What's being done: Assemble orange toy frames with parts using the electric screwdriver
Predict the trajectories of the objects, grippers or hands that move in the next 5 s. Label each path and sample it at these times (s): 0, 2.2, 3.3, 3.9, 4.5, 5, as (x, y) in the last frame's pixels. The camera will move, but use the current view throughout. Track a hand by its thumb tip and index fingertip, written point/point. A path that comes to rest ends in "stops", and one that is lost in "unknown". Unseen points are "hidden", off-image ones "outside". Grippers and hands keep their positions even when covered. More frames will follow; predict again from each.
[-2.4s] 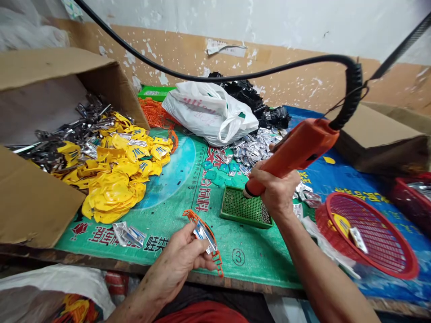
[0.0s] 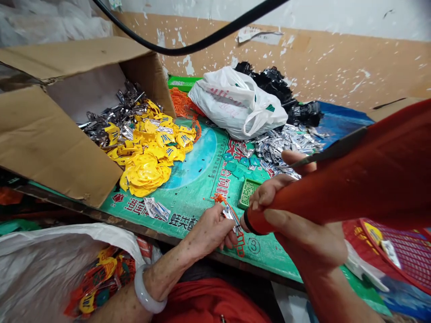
orange toy car frame with teal roof and silver panels: (230, 220) (231, 222) (222, 211) (226, 213) (226, 213) (240, 210)
left hand: (235, 224)/(235, 222) (237, 224)/(234, 223) (241, 214)/(232, 212) (238, 231)/(233, 217) (229, 211)/(235, 209) (202, 198)/(230, 224)

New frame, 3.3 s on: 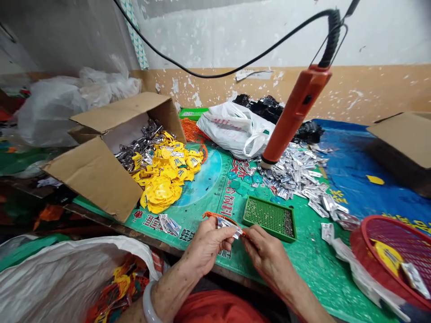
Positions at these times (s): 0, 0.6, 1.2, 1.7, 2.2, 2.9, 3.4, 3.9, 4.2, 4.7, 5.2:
orange toy car frame with teal roof and silver panels: (226, 225) (228, 227) (227, 226) (241, 224) (235, 237) (199, 239) (187, 229) (191, 228) (194, 230) (216, 212) (217, 219)
yellow toy car hood: hidden hidden hidden hidden hidden hidden (196, 169) (210, 202) (204, 206) (234, 212) (249, 226)
left hand: (240, 228)/(234, 226) (237, 242)/(233, 230) (228, 224)/(235, 223) (207, 213)/(232, 237) (207, 211)/(228, 223) (197, 225)/(201, 220) (187, 219)/(188, 213) (190, 217)/(191, 209) (193, 221)/(195, 207) (216, 229)/(231, 211) (229, 242)/(251, 222)
right hand: (244, 236)/(240, 243) (245, 238)/(235, 229) (258, 238)/(242, 224) (255, 223)/(255, 220) (255, 233)/(259, 232) (194, 176)/(197, 174) (197, 176)/(199, 172) (217, 212)/(211, 202) (209, 213)/(202, 204) (233, 230)/(235, 196) (249, 249)/(251, 206)

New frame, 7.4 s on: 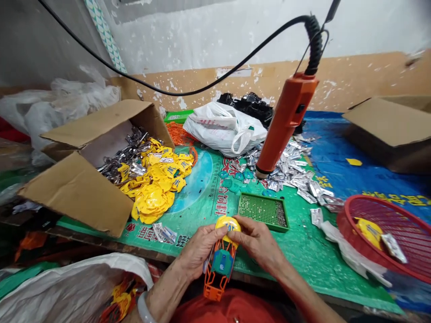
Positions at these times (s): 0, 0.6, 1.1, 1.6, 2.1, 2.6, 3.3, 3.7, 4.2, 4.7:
orange electric screwdriver: (285, 126) (312, 133) (288, 157) (286, 161) (284, 163) (284, 164) (313, 173) (301, 176) (304, 178) (300, 183)
orange toy car frame with teal roof and silver panels: (221, 262) (230, 266) (231, 264) stops
yellow toy car hood: (228, 227) (236, 232) (237, 232) (237, 232) (236, 231) (236, 232) (237, 230) (236, 231) stops
left hand: (231, 229)/(236, 231) (240, 232)/(243, 238) (241, 232)/(243, 237) (242, 233)/(244, 237) (241, 230)/(243, 235) (241, 232)/(244, 237) (243, 231)/(246, 233) (243, 231)/(247, 234) (245, 232)/(249, 235) (243, 232)/(246, 237)
right hand: (226, 232)/(225, 231) (286, 156)/(305, 128) (258, 170)/(266, 168) (257, 174)/(264, 173) (256, 175)/(262, 173) (256, 176)/(261, 173) (261, 195)/(272, 167) (249, 201)/(261, 170) (245, 205)/(251, 203) (241, 210)/(245, 186)

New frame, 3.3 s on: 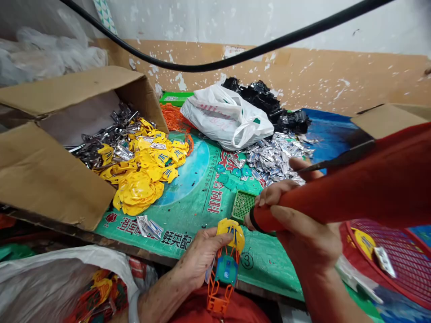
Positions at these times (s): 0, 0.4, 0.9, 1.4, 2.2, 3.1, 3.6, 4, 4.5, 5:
orange electric screwdriver: (354, 188) (330, 188) (334, 191) (325, 195) (309, 167) (300, 170) (296, 170) (319, 166) (345, 193) (337, 201)
left hand: (238, 236)/(241, 237) (239, 237)/(241, 239) (240, 238)/(243, 240) (238, 238)/(240, 243) (234, 235)/(236, 236) (233, 234)/(235, 234) (233, 236)/(234, 236) (233, 235)/(235, 235) (232, 234)/(233, 232) (232, 233)/(232, 231)
right hand: (272, 205)/(290, 171) (254, 209)/(273, 172) (248, 212)/(255, 211) (242, 217)/(249, 189) (265, 177)/(271, 177) (261, 179)/(265, 179) (258, 180)/(265, 172) (268, 176)/(275, 177) (268, 217)/(287, 174) (261, 221)/(278, 178)

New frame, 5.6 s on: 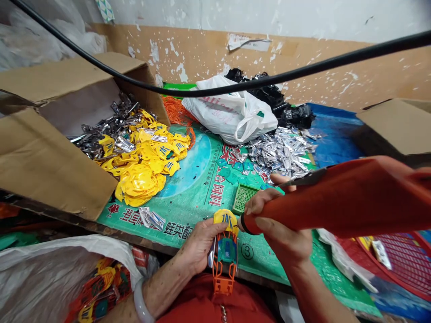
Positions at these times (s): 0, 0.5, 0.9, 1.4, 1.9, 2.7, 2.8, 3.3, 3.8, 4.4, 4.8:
orange electric screwdriver: (343, 202) (350, 215) (365, 161) (333, 166) (330, 168) (384, 182) (373, 187) (339, 192) (337, 196) (325, 210) (428, 168)
yellow toy car hood: (226, 221) (225, 222) (230, 224) (230, 223) (233, 228) (234, 223) (234, 223) (232, 222) (232, 222) (229, 220) (234, 222)
left hand: (234, 225)/(233, 224) (234, 226)/(234, 226) (236, 228)/(237, 229) (235, 227)/(237, 228) (238, 233)/(239, 232) (233, 225)/(235, 225) (231, 224)/(236, 225) (231, 225)/(234, 224) (231, 224)/(233, 226) (230, 222)/(235, 224) (228, 225)/(229, 222)
right hand: (256, 216)/(267, 186) (254, 224)/(263, 193) (291, 175)/(305, 162) (278, 176)/(283, 178) (275, 177)/(283, 177) (291, 198)/(311, 167) (281, 206)/(302, 172) (254, 211)/(273, 172) (246, 212)/(260, 181) (235, 217)/(242, 219) (281, 191)/(289, 194)

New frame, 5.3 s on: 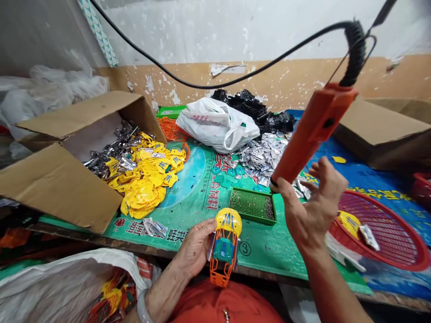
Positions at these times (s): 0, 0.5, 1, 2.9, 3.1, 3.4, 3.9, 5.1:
orange toy car frame with teal roof and silver panels: (224, 249) (224, 259) (228, 251) hidden hidden hidden hidden hidden
yellow toy car hood: (229, 221) (232, 228) (238, 225) hidden hidden hidden hidden hidden
left hand: (222, 222)/(225, 222) (224, 224)/(228, 225) (225, 239)/(231, 230) outside outside/(139, 308) (188, 180)/(188, 178) (193, 149)/(190, 147) (203, 203)/(212, 209)

